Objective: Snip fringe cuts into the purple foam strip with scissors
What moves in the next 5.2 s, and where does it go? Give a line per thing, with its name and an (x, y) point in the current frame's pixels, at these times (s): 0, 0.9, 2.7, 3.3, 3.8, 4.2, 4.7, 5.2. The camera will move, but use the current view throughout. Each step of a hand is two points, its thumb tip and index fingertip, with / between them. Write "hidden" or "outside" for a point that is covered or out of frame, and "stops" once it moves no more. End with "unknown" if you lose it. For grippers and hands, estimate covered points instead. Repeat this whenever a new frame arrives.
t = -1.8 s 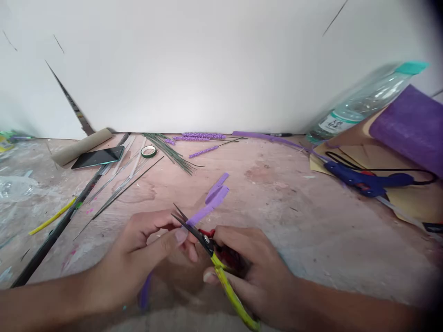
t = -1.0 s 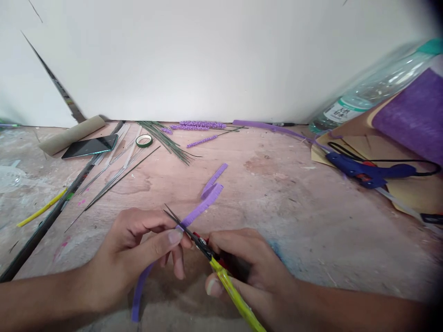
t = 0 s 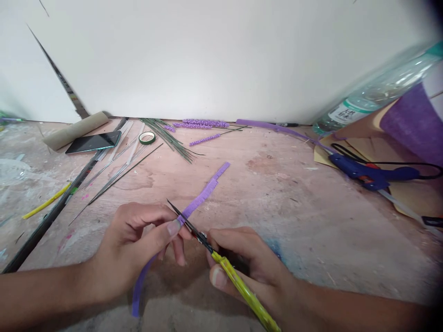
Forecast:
scissors with red and yellow handles: (215, 254) (214, 254) (223, 200) (241, 192) stops
purple foam strip: (187, 213) (188, 213) (186, 167) stops
smartphone: (93, 142) (93, 142) (92, 139) (158, 182) (167, 229) (170, 231) (173, 213) (176, 212)
left hand: (183, 222)/(195, 244) (182, 221)/(190, 244) (101, 143)/(102, 130) (167, 200)/(158, 167) (194, 239)/(180, 194) (168, 223)/(179, 192) (186, 235)/(177, 178) (187, 238)/(179, 177)
right hand: (199, 273)/(227, 282) (199, 277)/(231, 283) (225, 213)/(239, 218) (193, 213)/(195, 233) (194, 214)/(189, 242) (194, 202)/(192, 242) (185, 205)/(177, 183) (186, 206)/(180, 186)

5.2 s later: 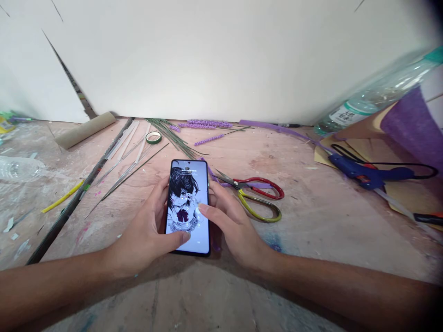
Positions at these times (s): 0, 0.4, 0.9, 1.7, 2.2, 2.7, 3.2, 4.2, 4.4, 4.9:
smartphone: (188, 207) (182, 212) (186, 226) (184, 220) (179, 228) (179, 229) (178, 229) (173, 225) (173, 227) (174, 222)
left hand: (198, 231)/(188, 176) (179, 225)/(181, 182) (181, 232)/(186, 193) (180, 226)/(183, 189) (181, 202)/(178, 193) (180, 207)/(179, 193) (181, 205)/(177, 195) (172, 212)/(176, 187) (173, 216)/(180, 186) (178, 205)/(177, 181)
right hand: (195, 202)/(189, 184) (195, 201)/(188, 184) (197, 207)/(197, 172) (193, 217)/(196, 170) (194, 221)/(192, 176) (194, 221)/(191, 177) (194, 221)/(193, 177) (194, 210)/(186, 178) (194, 214)/(181, 186) (194, 212)/(179, 186)

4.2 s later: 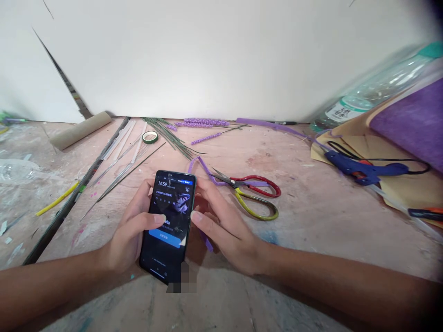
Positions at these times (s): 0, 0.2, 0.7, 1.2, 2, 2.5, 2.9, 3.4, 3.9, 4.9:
smartphone: (168, 225) (169, 228) (171, 224) (97, 126) (112, 125) (119, 128) (127, 131) (190, 189) (126, 128) (115, 125)
left hand: (168, 213)/(172, 187) (168, 216)/(175, 186) (173, 205)/(172, 181) (123, 123)/(113, 110) (125, 127)/(124, 121) unknown
right hand: (189, 210)/(181, 178) (189, 214)/(177, 185) (190, 212)/(174, 186) (201, 216)/(188, 192) (246, 189)/(239, 182) (245, 190)/(240, 181) (234, 189)/(226, 172) (188, 185)/(186, 169) (217, 179)/(211, 162) (245, 178)/(239, 174)

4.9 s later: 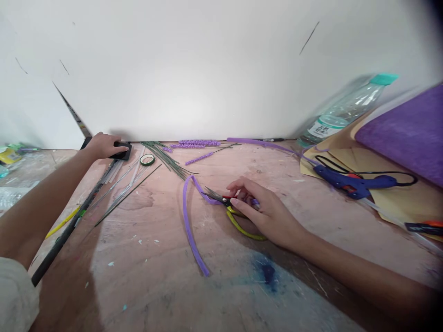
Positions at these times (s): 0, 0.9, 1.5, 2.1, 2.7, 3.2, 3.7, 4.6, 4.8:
scissors with red and yellow handles: (233, 206) (233, 206) (233, 206) (233, 206) (233, 206) (236, 207) (250, 191) (201, 247) (200, 249)
purple foam strip: (185, 195) (185, 195) (185, 195) (185, 195) (185, 195) (185, 195) (192, 198) (173, 203) (176, 210)
smartphone: (115, 150) (139, 171) (176, 216) (126, 164) (117, 149) (110, 158) stops
left hand: (123, 149)/(122, 144) (149, 183)/(147, 161) (184, 228)/(175, 203) (140, 171)/(128, 147) (124, 151)/(122, 146) (150, 163)/(145, 163) (186, 217)/(183, 215) (173, 219)/(171, 238) (177, 225)/(170, 248)
right hand: (233, 198)/(228, 194) (218, 207)/(211, 200) (176, 204)/(179, 192) (213, 194)/(208, 180) (241, 211)/(236, 207) (245, 216)/(245, 211) (244, 201)/(247, 197) (195, 267)/(213, 259) (195, 269)/(211, 265)

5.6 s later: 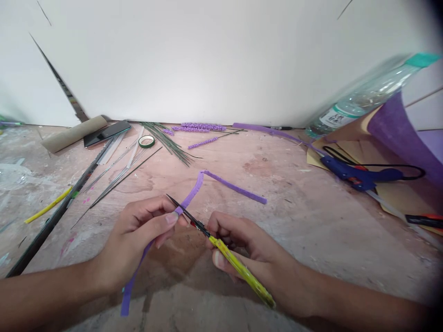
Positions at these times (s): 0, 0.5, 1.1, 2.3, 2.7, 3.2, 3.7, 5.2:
scissors with red and yellow handles: (213, 239) (213, 244) (213, 246) stops
purple foam strip: (188, 199) (188, 200) (190, 204) (191, 206) (193, 208) (191, 206) (188, 203) (185, 200)
left hand: (181, 213)/(184, 229) (179, 212)/(175, 238) (179, 216)/(177, 244) (182, 222)/(188, 241) (185, 223)/(191, 242) (186, 222)/(192, 241) (181, 218)/(187, 239) (179, 214)/(181, 237)
right hand: (202, 252)/(221, 252) (202, 262)/(222, 254) (198, 261)/(219, 258) (201, 267)/(232, 275) (200, 277)/(230, 276) (197, 270)/(227, 277) (195, 267)/(230, 266) (195, 264)/(229, 268)

